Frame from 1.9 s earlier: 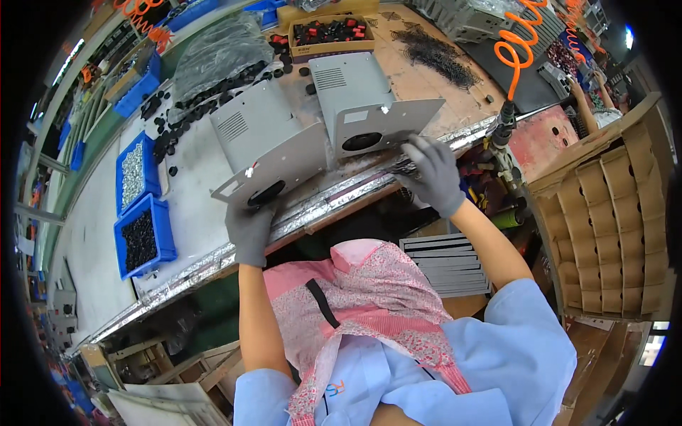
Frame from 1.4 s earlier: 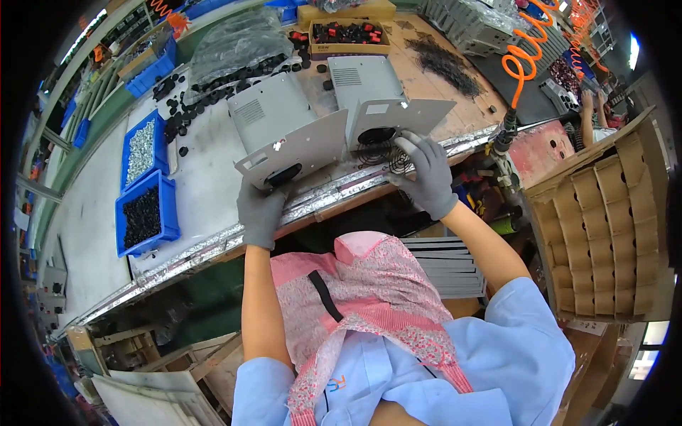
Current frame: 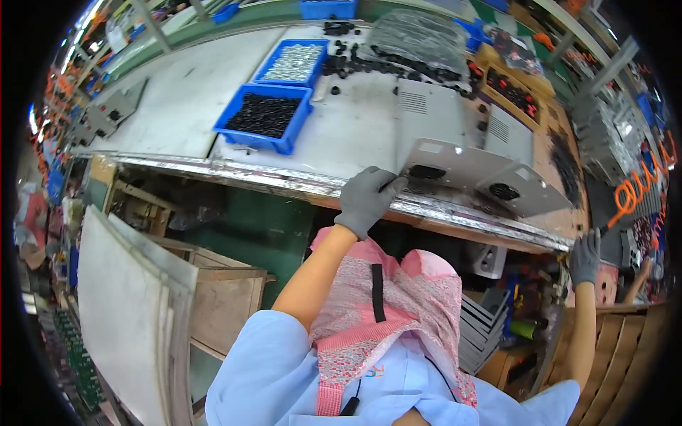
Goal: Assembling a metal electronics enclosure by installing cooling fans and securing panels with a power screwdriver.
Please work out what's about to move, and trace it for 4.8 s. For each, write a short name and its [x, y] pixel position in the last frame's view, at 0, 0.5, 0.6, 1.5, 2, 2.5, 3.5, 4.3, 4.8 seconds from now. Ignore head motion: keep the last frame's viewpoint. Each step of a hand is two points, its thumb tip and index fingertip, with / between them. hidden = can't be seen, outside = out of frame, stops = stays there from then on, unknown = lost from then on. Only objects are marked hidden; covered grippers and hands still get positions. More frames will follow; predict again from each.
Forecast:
pneumatic screwdriver: [581, 250] [566, 272] [565, 269] [529, 298] [445, 283] [431, 277] [426, 271] [446, 263] [452, 260]
handful of black screws: hidden hidden hidden [268, 115] [258, 110] [251, 118] [399, 209] hidden hidden
left hand: [399, 181]/[391, 178] [278, 133]/[281, 114] [283, 138]/[292, 115] [276, 101]/[279, 98] [254, 89]/[266, 90] [243, 97]/[255, 96] [405, 184]/[411, 200] [400, 183]/[397, 183] [405, 188]/[397, 184]
right hand: [577, 248]/[580, 241] [566, 269]/[578, 256] [567, 273]/[578, 258] [534, 328]/[545, 287] [442, 312]/[455, 275] [428, 306]/[443, 273] [419, 296]/[438, 261] [442, 286]/[450, 257] [447, 281]/[457, 254]

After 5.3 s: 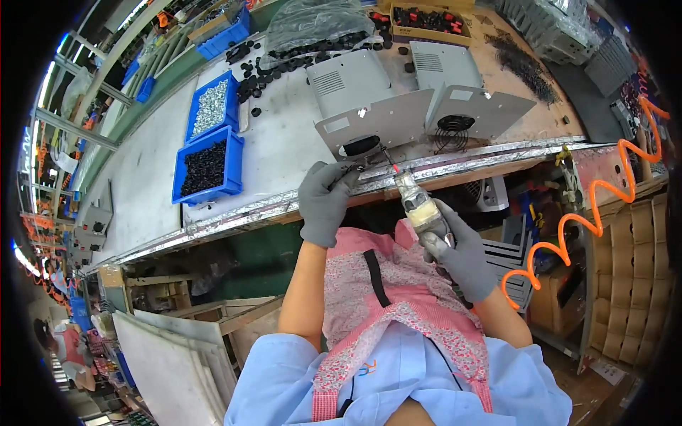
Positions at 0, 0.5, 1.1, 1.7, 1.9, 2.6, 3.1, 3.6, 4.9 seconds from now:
grey metal enclosure panel with fan: [363, 110] [363, 109] [363, 118] [357, 119] [358, 113] [368, 119] stops
pneumatic screwdriver: [424, 215] [421, 197] [443, 205] [451, 210] [446, 204] [435, 201] [427, 229] [402, 242] [420, 241]
black wire fan guard: [365, 161] [387, 141] [401, 155] [393, 155] [390, 155] [380, 154] stops
handful of black screws: hidden hidden hidden hidden hidden hidden [310, 173] [331, 205] hidden
left hand: [355, 175]/[348, 167] [328, 126]/[332, 123] [381, 137]/[385, 137] [383, 142]/[389, 142] [379, 137]/[387, 139] [360, 137]/[365, 133] [298, 157]/[313, 148] [315, 182]/[337, 184] [359, 179]/[345, 153]
right hand: [426, 241]/[431, 208] [424, 220]/[432, 188] [448, 232]/[453, 189] [454, 232]/[460, 193] [454, 223]/[455, 185] [447, 202]/[435, 181] [435, 242]/[431, 207] [411, 263]/[408, 219] [430, 265]/[428, 219]

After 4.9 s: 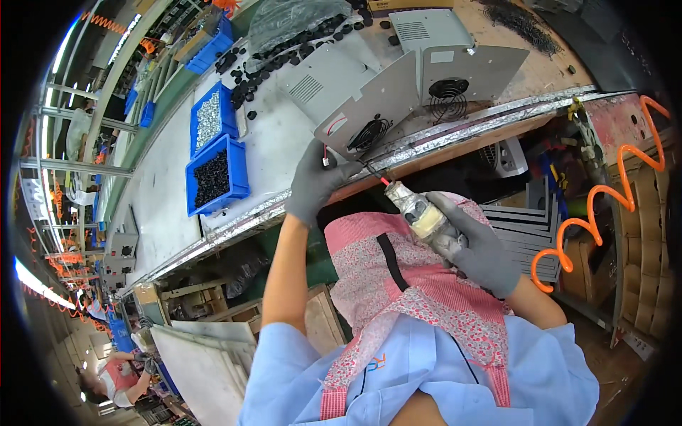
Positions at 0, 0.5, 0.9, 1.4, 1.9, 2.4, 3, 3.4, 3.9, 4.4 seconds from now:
pneumatic screwdriver: [426, 220] [423, 215] [408, 209] [398, 211] [408, 222] [409, 226] [404, 228] [408, 221] [405, 210] [407, 213]
handful of black screws: hidden hidden hidden hidden [323, 185] [347, 197] [345, 197] [341, 200] [327, 184] [314, 169]
left hand: [357, 165]/[341, 141] [362, 170]/[356, 130] [365, 166]/[355, 135] [363, 160]/[349, 147] [296, 173]/[319, 162] [332, 183]/[349, 177] [338, 180]/[346, 161] [332, 175]/[344, 168] [333, 149]/[347, 160] [295, 157]/[319, 151]
right hand: [439, 245]/[432, 196] [434, 236]/[429, 191] [419, 229]/[414, 187] [416, 203]/[396, 192] [419, 243]/[412, 203] [421, 249]/[415, 205] [415, 248]/[411, 208] [419, 240]/[414, 202] [412, 226]/[410, 196] [413, 226]/[411, 194]

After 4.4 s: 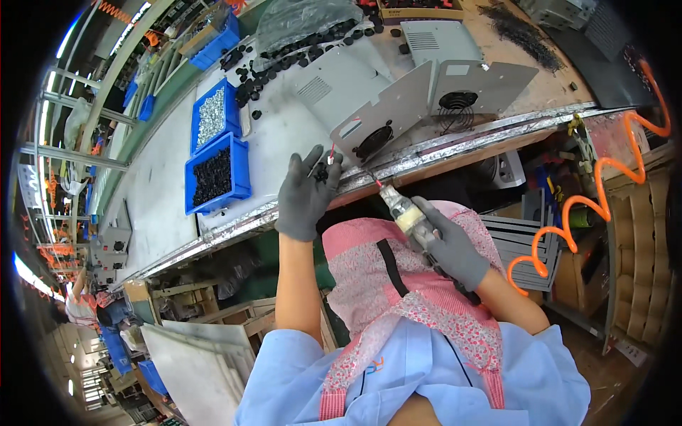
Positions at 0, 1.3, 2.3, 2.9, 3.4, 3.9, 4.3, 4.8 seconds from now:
grey metal enclosure panel with fan: [365, 103] [365, 103] [369, 103] [369, 102] [362, 99] [335, 92] stops
pneumatic screwdriver: [411, 220] [412, 229] [437, 192] [441, 188] [444, 192] [440, 216] [448, 225] [436, 231]
black wire fan guard: [374, 142] [374, 142] [375, 142] [375, 142] [368, 139] [332, 126] stops
handful of black screws: [321, 171] [351, 202] hidden hidden hidden [345, 183] [373, 186] [380, 185]
left hand: [302, 158]/[326, 153] [346, 181]/[362, 173] [376, 163]/[367, 146] [377, 162]/[367, 145] [361, 154]/[349, 143] [318, 166]/[345, 154] [362, 166]/[383, 161] [368, 157]/[384, 163]
right hand: [418, 233]/[416, 202] [424, 244]/[418, 207] [445, 194]/[438, 178] [450, 191]/[442, 169] [464, 188]/[443, 174] [451, 226]/[443, 197] [459, 244]/[451, 200] [447, 250]/[440, 208]

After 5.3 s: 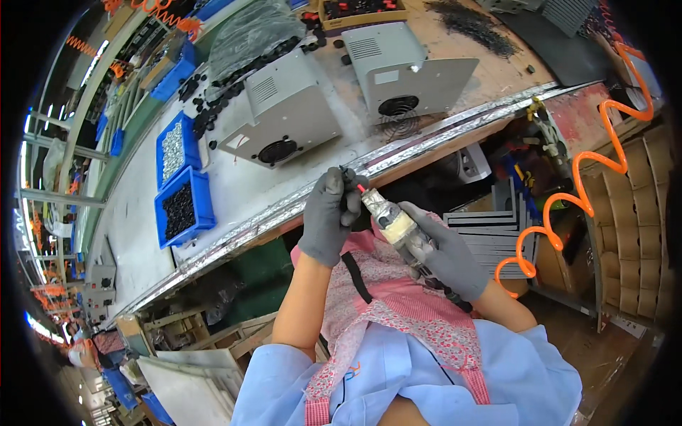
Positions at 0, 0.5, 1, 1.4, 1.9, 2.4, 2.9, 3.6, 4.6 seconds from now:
grey metal enclosure panel with fan: [403, 71] [403, 71] [403, 71] [403, 71] [403, 71] [404, 71] [391, 86] [393, 89] [391, 84]
pneumatic screwdriver: [400, 229] [453, 186] [451, 185] [453, 183] [454, 177] [456, 170] [471, 177] [490, 178] [475, 168]
black wire fan guard: [401, 126] [401, 126] [400, 127] [400, 121] [404, 117] [432, 104] [436, 115] hidden [424, 119]
left hand: [330, 173]/[350, 175] [368, 138]/[364, 132] [383, 137]/[375, 134] [379, 134]/[372, 127] [384, 130]/[380, 122] [358, 82]/[362, 84] [412, 107]/[413, 108] [424, 112]/[427, 115] [390, 97]/[392, 91]
right hand: [411, 241]/[405, 201] [460, 194]/[459, 168] [459, 195]/[458, 166] [459, 193]/[458, 164] [459, 185]/[459, 158] [460, 180]/[461, 150] [483, 179]/[475, 158] [497, 188]/[497, 160] [490, 168]/[473, 149]

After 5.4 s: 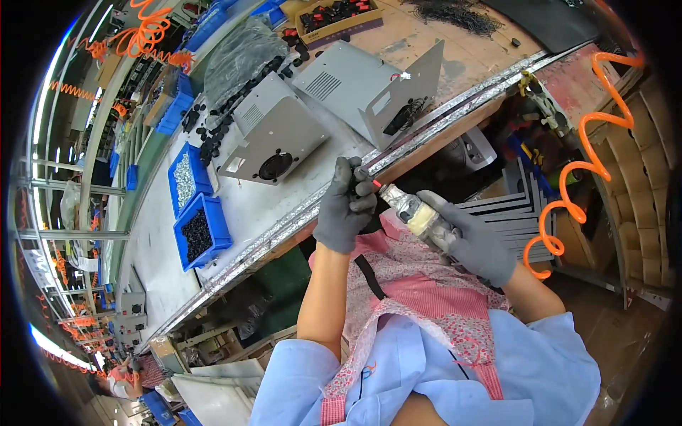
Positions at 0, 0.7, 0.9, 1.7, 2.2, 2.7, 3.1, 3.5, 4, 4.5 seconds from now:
pneumatic screwdriver: [421, 218] [418, 217] [418, 217] [423, 169] [409, 155] [406, 152] [419, 178] [439, 188] [439, 192] [444, 192]
black wire fan guard: [408, 115] [408, 115] [408, 115] [408, 115] [411, 114] [404, 120] [391, 123] [391, 123] [394, 122] [396, 119]
left hand: [336, 161]/[353, 162] [344, 167]/[350, 148] [346, 172]/[351, 147] [376, 161]/[368, 135] [384, 153]/[384, 140] [377, 156]/[376, 147] [389, 147]/[379, 140] [390, 147]/[381, 132] [391, 149]/[380, 134] [362, 137]/[362, 133]
right hand: [433, 236]/[424, 199] [430, 234]/[419, 201] [431, 232]/[419, 201] [446, 188]/[434, 153] [435, 167]/[414, 135] [430, 178]/[406, 136] [437, 206]/[424, 162] [443, 210]/[441, 179] [452, 184]/[436, 194] [452, 194]/[442, 194]

